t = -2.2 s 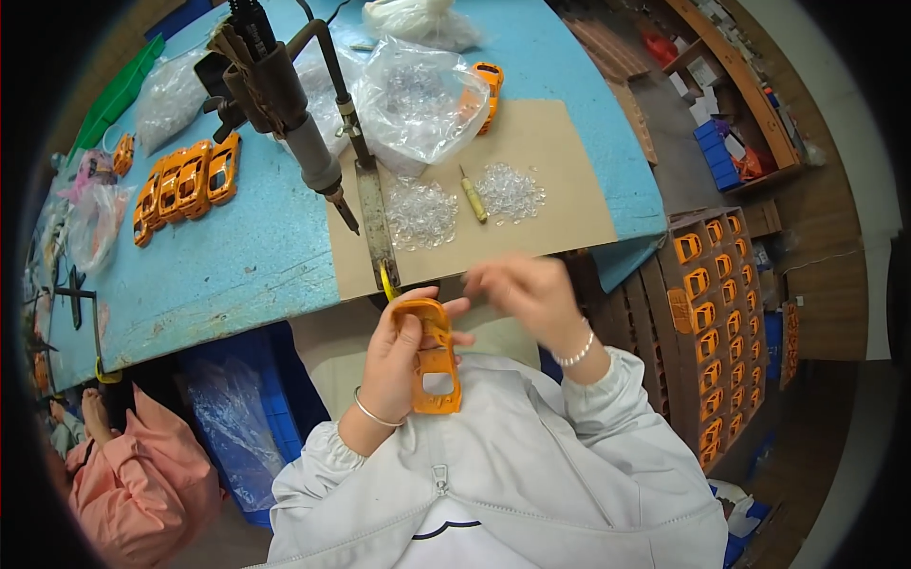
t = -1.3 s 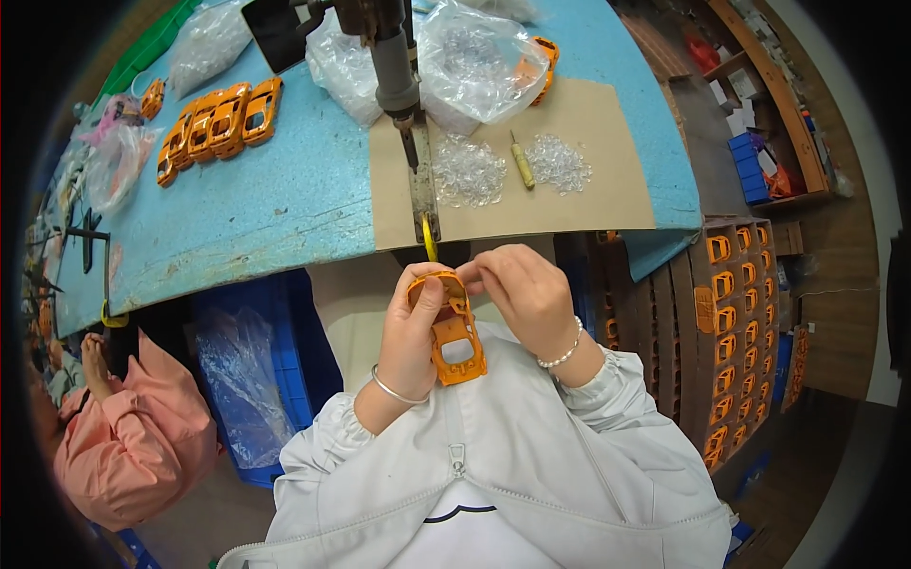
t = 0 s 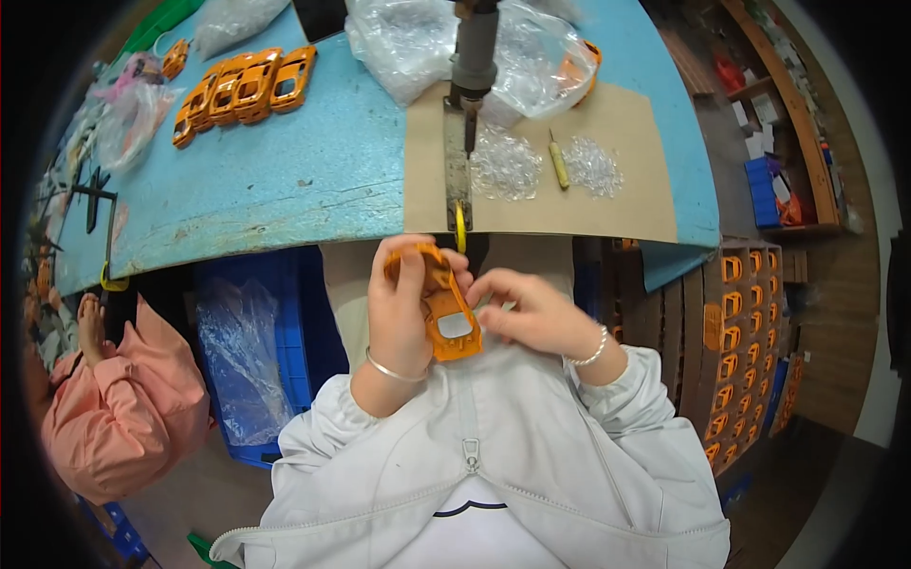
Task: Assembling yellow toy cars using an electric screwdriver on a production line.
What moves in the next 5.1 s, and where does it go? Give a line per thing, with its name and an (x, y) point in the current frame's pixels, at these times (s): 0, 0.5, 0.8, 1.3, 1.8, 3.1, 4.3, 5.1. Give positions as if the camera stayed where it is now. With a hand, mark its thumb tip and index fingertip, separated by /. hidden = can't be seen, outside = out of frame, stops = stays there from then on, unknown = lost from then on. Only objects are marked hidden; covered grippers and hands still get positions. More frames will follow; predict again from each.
orange toy car shell: (443, 302) (459, 222) (462, 220) (457, 240) (439, 278) (479, 328) (445, 257) (480, 232)
left hand: (430, 262)/(442, 247) (398, 166)/(453, 168) (393, 168)/(450, 163) (397, 192)/(452, 182) (390, 234)/(441, 219) (504, 364)/(485, 314) (419, 199)/(463, 184) (442, 186)/(479, 145)
right hand: (479, 322)/(478, 320) (545, 227)/(508, 289) (549, 227)/(512, 294) (523, 241)/(490, 305) (538, 196)/(538, 188) (519, 338)/(508, 328) (495, 280)/(471, 309) (573, 244)/(519, 296)

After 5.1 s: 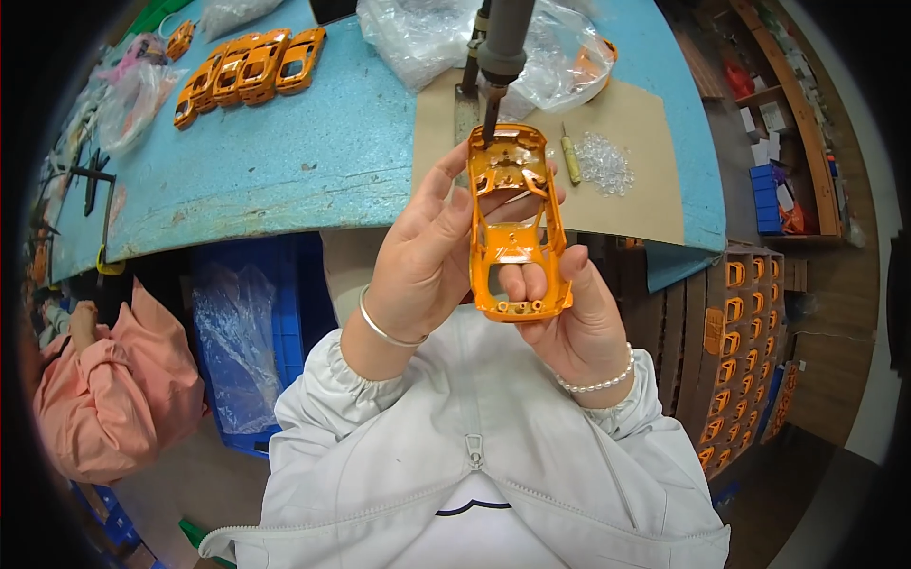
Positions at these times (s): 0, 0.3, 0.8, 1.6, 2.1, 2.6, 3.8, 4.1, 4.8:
orange toy car shell: (517, 225) (491, 220) (166, 169) (166, 184) stops
orange toy car shell: (605, 64) (605, 64) (600, 62) (521, 300) (489, 290) (492, 299) (477, 347) (476, 346) (470, 338)
left hand: (460, 173)/(497, 133) (448, 197)/(474, 152) (185, 189)/(173, 164) (517, 275)/(525, 231) (458, 234)/(478, 230) (470, 238)/(487, 238) (506, 376)/(484, 315) (502, 376)/(484, 310) (507, 346)/(495, 302)
right hand: (591, 241)/(532, 291) (566, 237)/(510, 286) (595, 91)/(601, 71) (558, 267)/(533, 255) (624, 148)/(624, 148) (524, 245)/(524, 229) (510, 339)/(498, 327) (512, 342)/(497, 331) (497, 308)/(484, 298)

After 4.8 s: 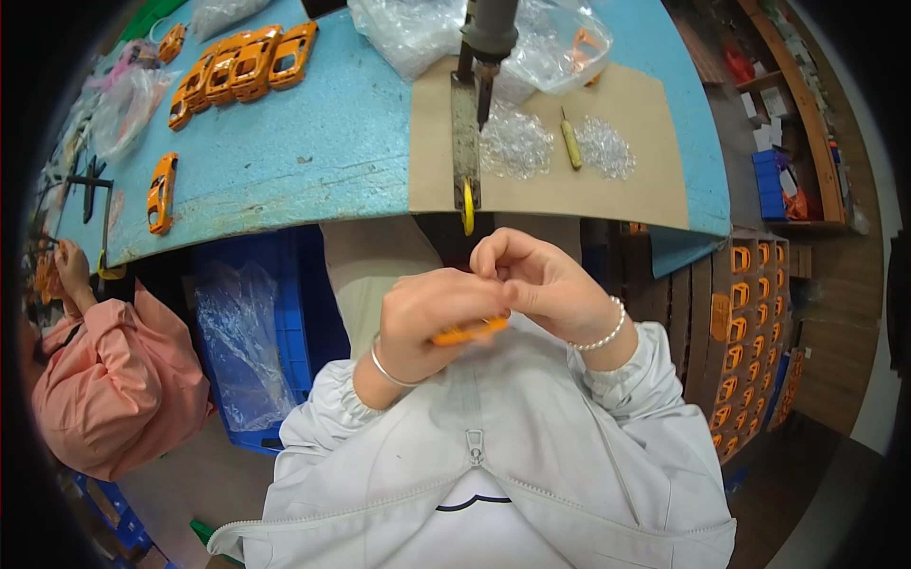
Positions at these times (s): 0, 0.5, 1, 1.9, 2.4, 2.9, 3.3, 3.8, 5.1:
orange toy car shell: (468, 330) (469, 203) (492, 207) (445, 254) (474, 271) (461, 278) (493, 294) (494, 305) (511, 207)
left hand: (509, 337)/(496, 293) (398, 144)/(451, 146) (413, 130)/(472, 143) (389, 212)/(445, 200) (424, 216)/(485, 215) (421, 216)/(476, 221) (506, 328)/(484, 275) (502, 337)/(487, 293) (457, 160)/(482, 133)
right hand: (499, 298)/(485, 289) (535, 208)/(501, 263) (574, 208)/(530, 268) (552, 179)/(553, 171) (516, 235)/(512, 225) (530, 229)/(523, 220) (532, 299)/(525, 283) (523, 308)/(519, 296) (598, 228)/(530, 285)

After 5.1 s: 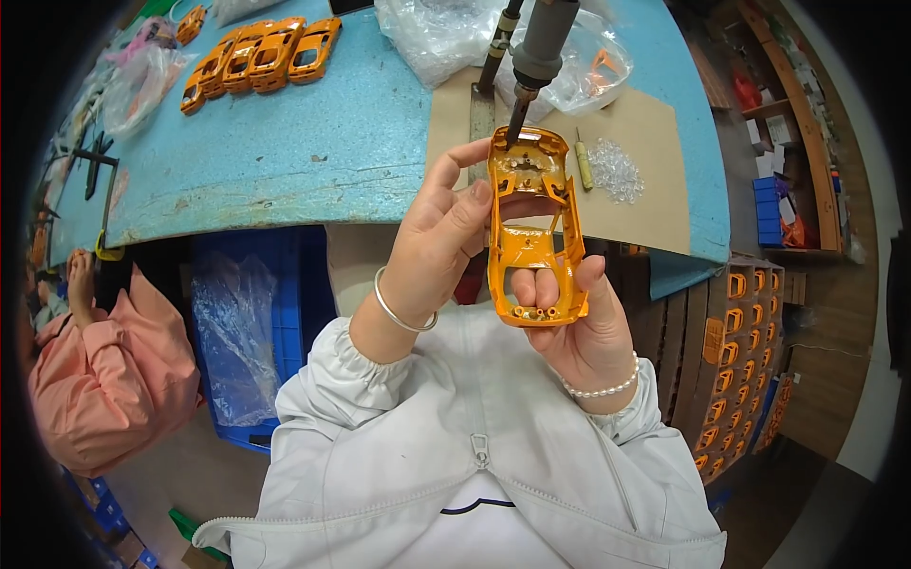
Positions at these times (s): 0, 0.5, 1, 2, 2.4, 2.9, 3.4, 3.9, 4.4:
orange toy car shell: (535, 228) (531, 226) (185, 157) (183, 171) stops
orange toy car shell: (601, 74) (601, 74) (610, 79) (478, 299) (473, 295) (479, 295) (492, 305) (513, 361) (511, 343)
left hand: (479, 175)/(501, 148) (480, 197)/(509, 164) (193, 171)/(173, 156) (460, 242)/(479, 228) (442, 227)/(467, 233) (449, 230)/(469, 231) (466, 240)/(486, 241) (536, 376)/(524, 328) (515, 351)/(533, 339)
right hand: (610, 252)/(540, 302) (589, 243)/(537, 285) (611, 107)/(616, 93) (611, 210)/(615, 208) (614, 203)/(618, 199) (616, 198)/(621, 194) (539, 242)/(541, 232) (533, 350)/(527, 332) (523, 347)/(511, 319)

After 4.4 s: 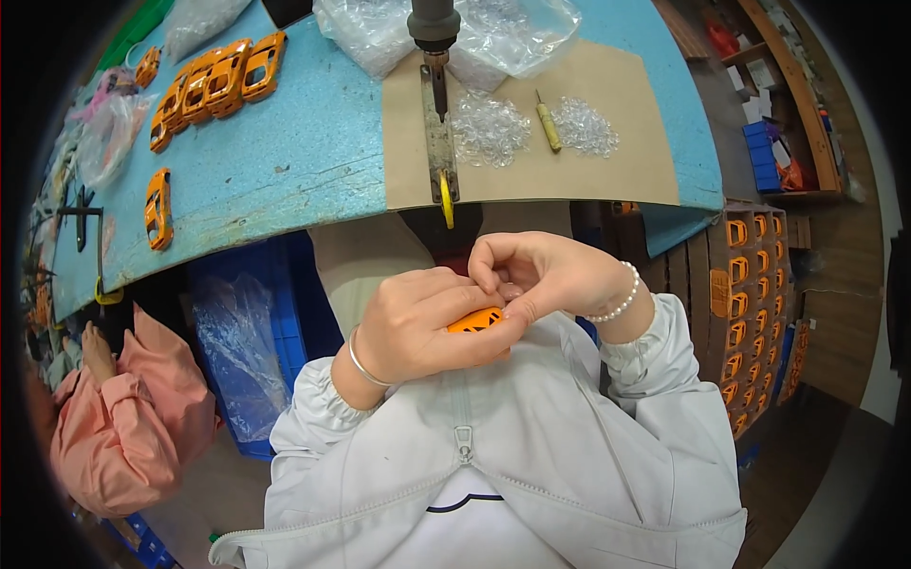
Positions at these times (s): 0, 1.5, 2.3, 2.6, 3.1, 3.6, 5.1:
orange toy car shell: (475, 323) (424, 243) (456, 197) (455, 198) (446, 208) (395, 260) (424, 283)
left hand: (497, 330)/(510, 315) (384, 181)/(416, 180) (379, 124)/(439, 130) (375, 125)/(439, 128) (378, 159)/(435, 150) (347, 224)/(396, 200) (427, 278)/(453, 243)
right hand: (502, 325)/(486, 297) (492, 232)/(483, 284) (546, 189)/(514, 252) (552, 187)/(518, 262) (517, 207)/(488, 268) (519, 167)/(517, 158) (543, 233)/(532, 225)

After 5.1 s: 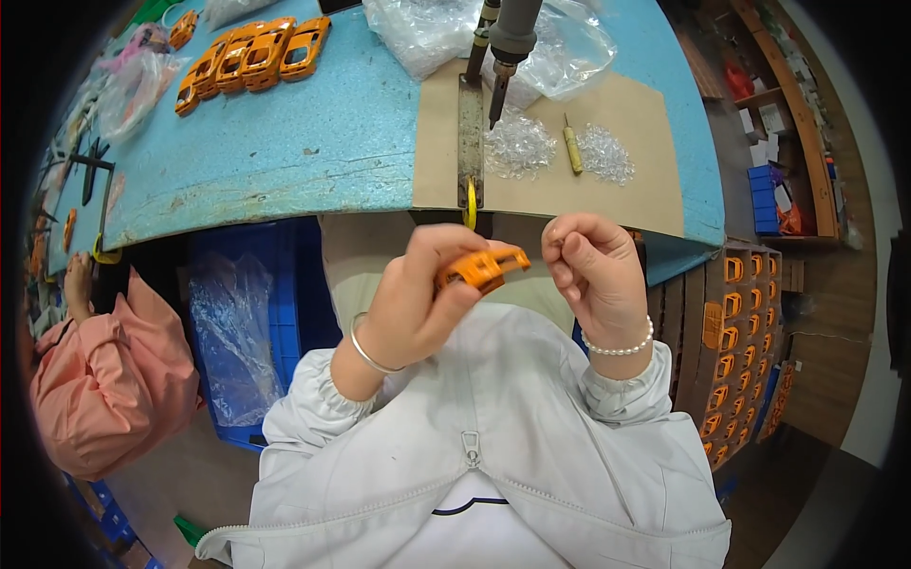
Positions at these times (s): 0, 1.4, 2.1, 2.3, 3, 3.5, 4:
orange toy car shell: (481, 267) (504, 314) (500, 316) (491, 290) (511, 202) (529, 204) (320, 179)
left hand: (462, 271)/(483, 243) (490, 338)/(498, 298) (485, 342)/(495, 304) (495, 314)/(495, 285) (455, 155)/(487, 130) (472, 162)/(493, 124) (306, 155)/(295, 123)
right hand: (568, 245)/(559, 235) (515, 314)/(516, 297) (504, 304)/(507, 303) (514, 269)/(510, 273) (579, 222)/(528, 268) (599, 220)/(547, 272) (515, 258)/(490, 264)

